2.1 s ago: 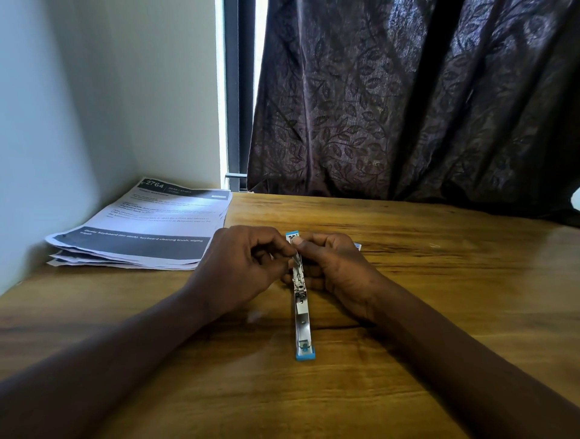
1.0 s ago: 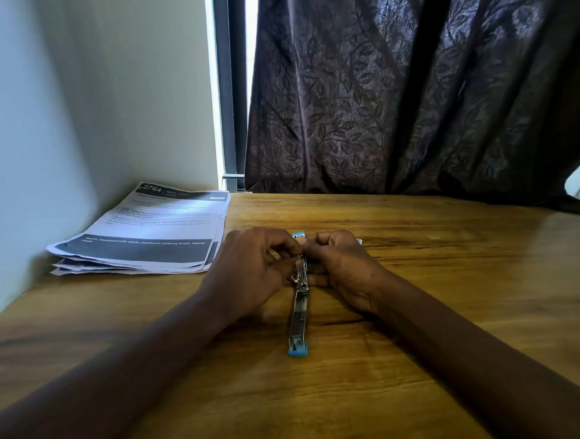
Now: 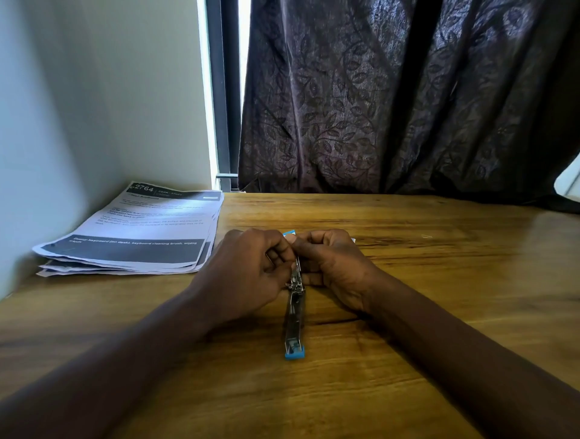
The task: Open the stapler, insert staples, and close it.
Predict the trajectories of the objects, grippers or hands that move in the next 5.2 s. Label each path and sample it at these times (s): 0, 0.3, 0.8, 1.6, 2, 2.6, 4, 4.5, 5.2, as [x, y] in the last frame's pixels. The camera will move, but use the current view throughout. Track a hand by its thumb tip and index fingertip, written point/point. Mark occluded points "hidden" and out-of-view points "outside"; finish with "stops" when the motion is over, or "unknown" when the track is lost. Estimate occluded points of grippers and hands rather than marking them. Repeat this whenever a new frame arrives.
silver stapler with blue tips: [295, 290] [295, 290] [298, 290] [292, 288] [285, 283] [291, 282] [306, 231] [282, 232] [307, 232]
left hand: [289, 266]/[292, 265] [285, 253]/[286, 250] [290, 264]/[291, 259] [292, 267]/[286, 249] [281, 247]/[268, 224] [275, 272]/[293, 231] [292, 262]/[299, 228] [274, 229]/[287, 223] [284, 237]/[289, 210]
right hand: [286, 239]/[282, 249] [286, 240]/[282, 248] [287, 238]/[285, 251] [291, 237]/[285, 247] [283, 270]/[266, 235] [292, 244]/[286, 238] [318, 211]/[311, 211] [296, 235]/[286, 218] [301, 212]/[299, 204]

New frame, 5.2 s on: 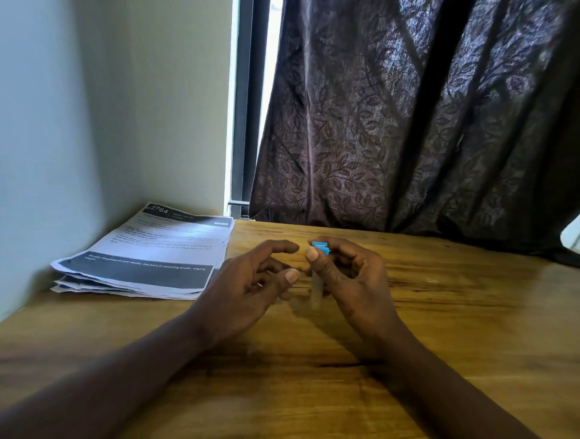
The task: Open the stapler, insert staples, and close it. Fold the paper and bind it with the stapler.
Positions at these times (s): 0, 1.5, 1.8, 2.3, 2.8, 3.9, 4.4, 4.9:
silver stapler with blue tips: [317, 272] [361, 311] stops
printed paper headed 2764: [156, 248] [152, 241] [149, 242] [169, 241] [247, 219] [258, 342] [258, 344] [262, 346]
left hand: [294, 273]/[300, 247] [185, 264]/[153, 232] [187, 267]/[158, 241] [162, 233]/[147, 186] [198, 229]/[198, 223] [253, 362]/[249, 326] [259, 352]/[243, 287] [254, 376]/[265, 338]
right hand: [313, 251]/[310, 242] [201, 232]/[225, 242] [198, 242]/[229, 239] [224, 223]/[229, 217] [323, 226]/[314, 219] [269, 336]/[267, 296] [272, 335]/[271, 293] [269, 379]/[256, 315]

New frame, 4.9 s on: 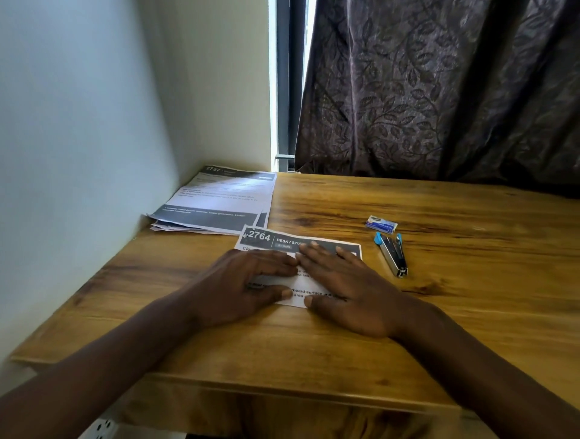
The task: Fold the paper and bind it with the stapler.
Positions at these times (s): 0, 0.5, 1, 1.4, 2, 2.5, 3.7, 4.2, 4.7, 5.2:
silver stapler with blue tips: [391, 253] [391, 253] [391, 253] [391, 253] [389, 247] [272, 199] [229, 215] [225, 218] [227, 220] [223, 221]
left hand: [291, 290]/[301, 265] [288, 289]/[299, 264] [283, 296]/[298, 273] [235, 286]/[266, 270] [264, 298]/[273, 263] [277, 221]/[280, 192] [240, 218]/[242, 212] [239, 222]/[243, 213] [238, 225]/[237, 220] [228, 231]/[232, 224]
right hand: [303, 294]/[294, 248] [355, 307]/[321, 275] [314, 287]/[310, 260] [326, 291]/[321, 264] [384, 256]/[397, 252] [276, 221]/[275, 203] [260, 234]/[273, 223] [260, 228]/[279, 225] [270, 221]/[283, 223] [269, 217]/[280, 217]

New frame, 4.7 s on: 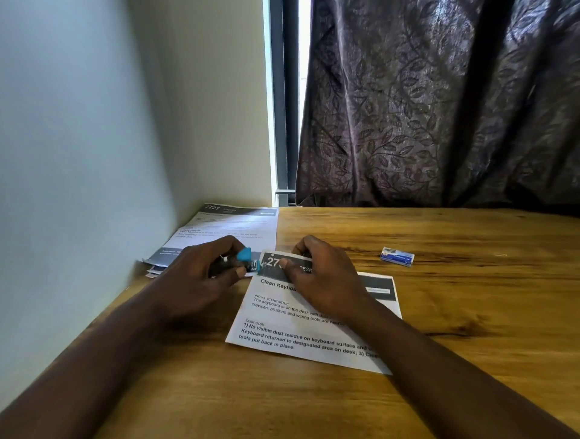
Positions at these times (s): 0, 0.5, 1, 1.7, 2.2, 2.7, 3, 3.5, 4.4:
silver stapler with blue tips: [234, 262] [229, 264] [245, 271] [246, 267] [245, 266] [239, 261] [235, 274] [238, 288] [238, 288]
printed paper headed 2764: [313, 313] [310, 309] [309, 312] [305, 310] [306, 313] [309, 315] [329, 307] [347, 279] [385, 216]
left hand: [245, 267]/[244, 261] [235, 275]/[238, 266] [255, 274]/[258, 261] [258, 277]/[261, 264] [258, 271]/[263, 265] [251, 265]/[250, 248] [250, 279]/[245, 267] [280, 251]/[283, 246] [353, 223]/[344, 211]
right hand: [280, 260]/[293, 261] [279, 256]/[290, 256] [275, 258]/[284, 256] [280, 256]/[278, 255] [259, 269]/[267, 254] [284, 266]/[280, 237] [302, 247]/[295, 231] [342, 212]/[339, 197] [402, 239]/[401, 238]

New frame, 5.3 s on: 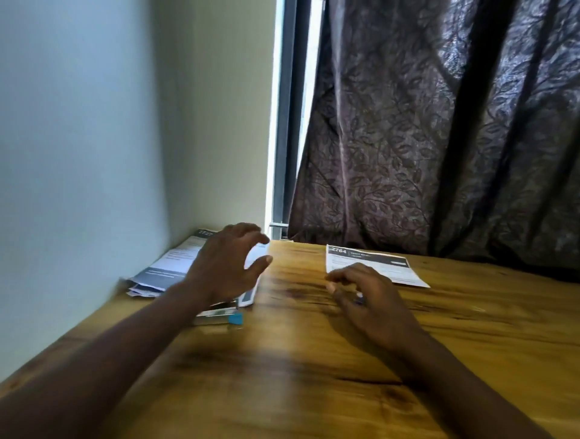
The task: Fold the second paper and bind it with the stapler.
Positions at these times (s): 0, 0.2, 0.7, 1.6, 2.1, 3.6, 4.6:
printed paper with lemon-juicing instructions: [179, 261] [179, 261] [154, 259] [147, 263] [177, 191] [299, 265] [271, 316]
left hand: [271, 258]/[268, 242] [224, 274]/[218, 250] [221, 278]/[216, 261] [226, 277]/[224, 251] [233, 237]/[225, 208] [312, 339]/[322, 291] [303, 280]/[280, 233]
right hand: [329, 287]/[326, 279] [290, 286]/[287, 281] [242, 257]/[259, 258] [256, 246]/[254, 245] [300, 216]/[305, 211] [352, 282]/[350, 266] [343, 274]/[334, 265]

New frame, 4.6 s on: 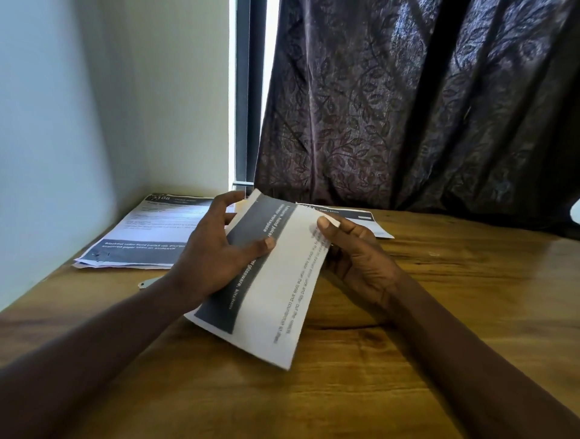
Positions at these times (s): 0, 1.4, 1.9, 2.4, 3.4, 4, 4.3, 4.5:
silver stapler with blue tips: [150, 283] [150, 283] [150, 283] [150, 283] [150, 283] [150, 283] [181, 274] [195, 263]
printed paper with lemon-juicing instructions: [267, 276] [311, 327] [314, 326] [329, 325] [324, 324] [311, 316] [313, 313] [316, 313]
left hand: [278, 238]/[249, 189] [276, 270]/[295, 263] [273, 272]/[287, 265] [365, 307]/[352, 273] [314, 321]/[284, 268] [268, 290]/[270, 246] [193, 285]/[181, 247] [200, 268]/[202, 252]
right hand: [318, 228]/[307, 220] [280, 306]/[278, 272] [350, 314]/[363, 277] [359, 312]/[364, 277] [385, 308]/[380, 279] [262, 268]/[267, 266] [261, 270]/[270, 264] [265, 268]/[269, 262]

